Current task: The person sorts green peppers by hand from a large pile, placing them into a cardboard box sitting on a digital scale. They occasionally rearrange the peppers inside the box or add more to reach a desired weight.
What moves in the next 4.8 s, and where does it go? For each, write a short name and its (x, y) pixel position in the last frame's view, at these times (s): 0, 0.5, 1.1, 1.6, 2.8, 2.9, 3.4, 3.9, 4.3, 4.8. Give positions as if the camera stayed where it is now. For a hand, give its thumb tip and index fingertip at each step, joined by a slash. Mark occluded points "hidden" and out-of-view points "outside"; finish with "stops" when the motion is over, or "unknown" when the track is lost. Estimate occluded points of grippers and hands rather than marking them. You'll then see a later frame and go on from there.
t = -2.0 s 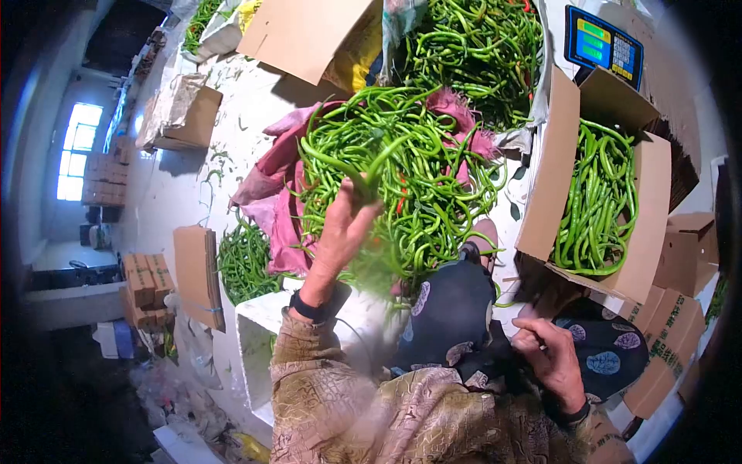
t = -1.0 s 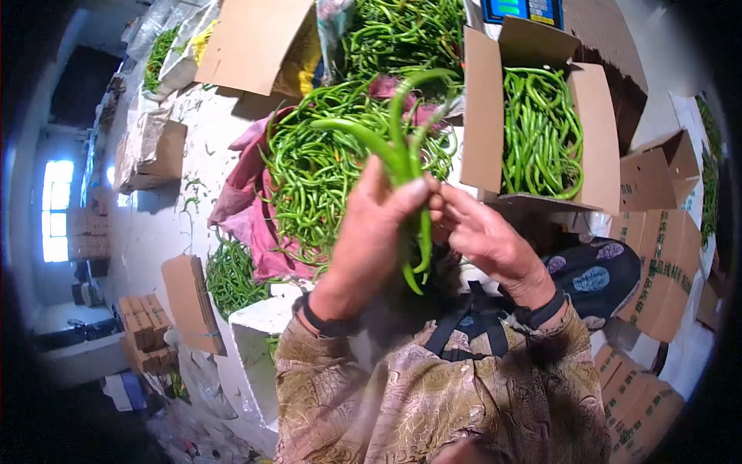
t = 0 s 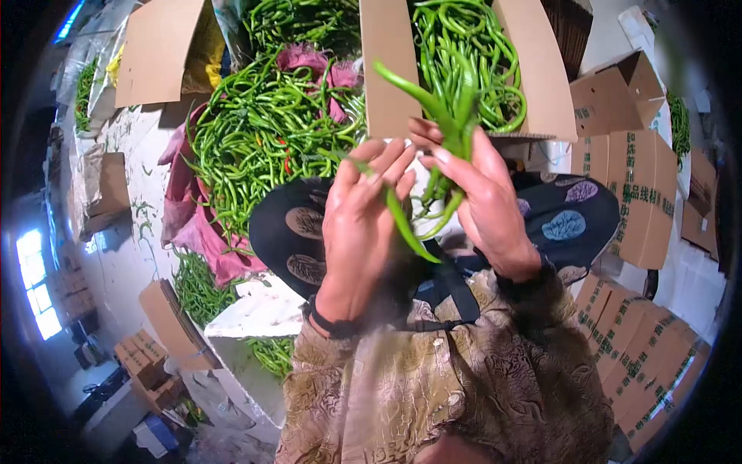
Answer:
bunch of long green peppers: (454, 145) (457, 184) (507, 170) (518, 173) (510, 83) (506, 81) (491, 72) hidden hidden hidden
slender pointed green pepper: (398, 215) (394, 242) (349, 280) hidden hidden hidden hidden hidden hidden hidden
thick curved green pepper: (422, 96) (415, 180) (358, 257) hidden hidden hidden hidden hidden hidden hidden
straight green pepper: hidden hidden hidden hidden hidden hidden hidden hidden (450, 7) (417, 3)
left hand: (380, 170)/(384, 140) (384, 174)/(392, 155) (288, 198)/(304, 173) (224, 343)/(226, 335) (442, 78)/(437, 60) (444, 80)/(443, 55) (445, 84)/(434, 58) (415, 48)/(414, 40) (462, 41)/(457, 40) (422, 19)/(412, 12)
right hand: (443, 150)/(428, 125) (454, 202)/(450, 175) (505, 169)/(478, 168) (535, 138)/(505, 132) (493, 65)/(488, 68) (495, 59)/(491, 60) (490, 70)/(503, 55) (485, 69)/(497, 68) (457, 22)/(465, 32) (462, 17)/(473, 4)

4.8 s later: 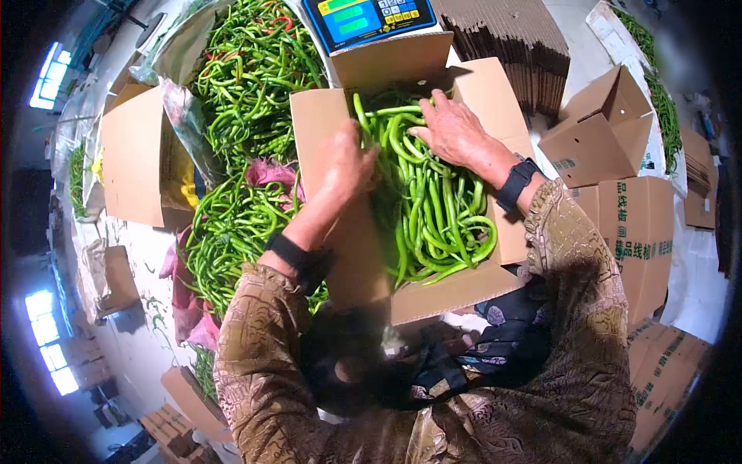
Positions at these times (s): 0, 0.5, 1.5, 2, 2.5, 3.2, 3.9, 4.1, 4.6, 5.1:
curled dark green pepper: hidden hidden hidden (225, 256) (207, 319) (355, 386) (373, 335) (242, 263) (357, 121) (375, 117)
hooked light green pepper: hidden hidden hidden (228, 252) (204, 307) (382, 363) (463, 335) (550, 260) (496, 162) (457, 118)
left hand: (371, 146)/(360, 135) (242, 230)/(244, 215) (244, 238)/(227, 249) (235, 261)/(235, 258) (224, 334)/(223, 321) (308, 401)/(314, 397) (350, 387)/(348, 361) (329, 314)/(340, 285) (367, 151)/(364, 162) (376, 145)/(369, 122)
right hand: (416, 128)/(428, 101) (406, 145)/(398, 112) (432, 330)/(434, 292) (426, 374)/(411, 338) (412, 423)/(395, 397) (363, 413)/(351, 383) (497, 332)/(471, 313) (562, 240)/(550, 228) (487, 141)/(484, 137) (444, 98)/(446, 94)

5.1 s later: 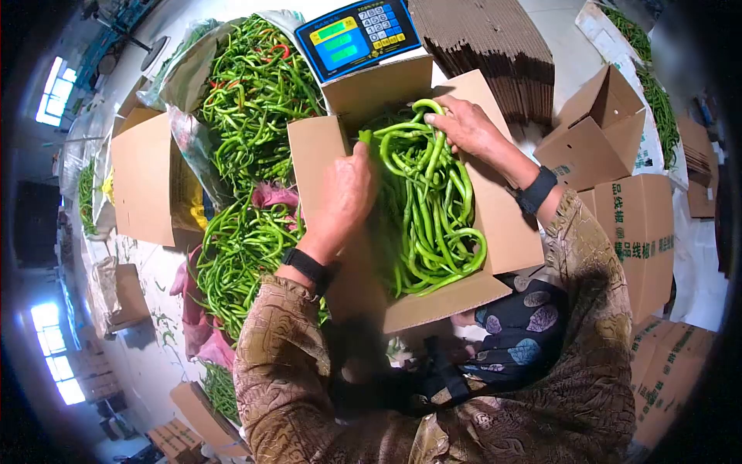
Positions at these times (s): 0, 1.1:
curled dark green pepper: (365, 142) (357, 165)
hooked light green pepper: (439, 137) (425, 132)
left hand: (367, 167)/(360, 146) (293, 189)/(284, 173)
right hand: (426, 119)/(429, 115) (491, 109)/(495, 102)

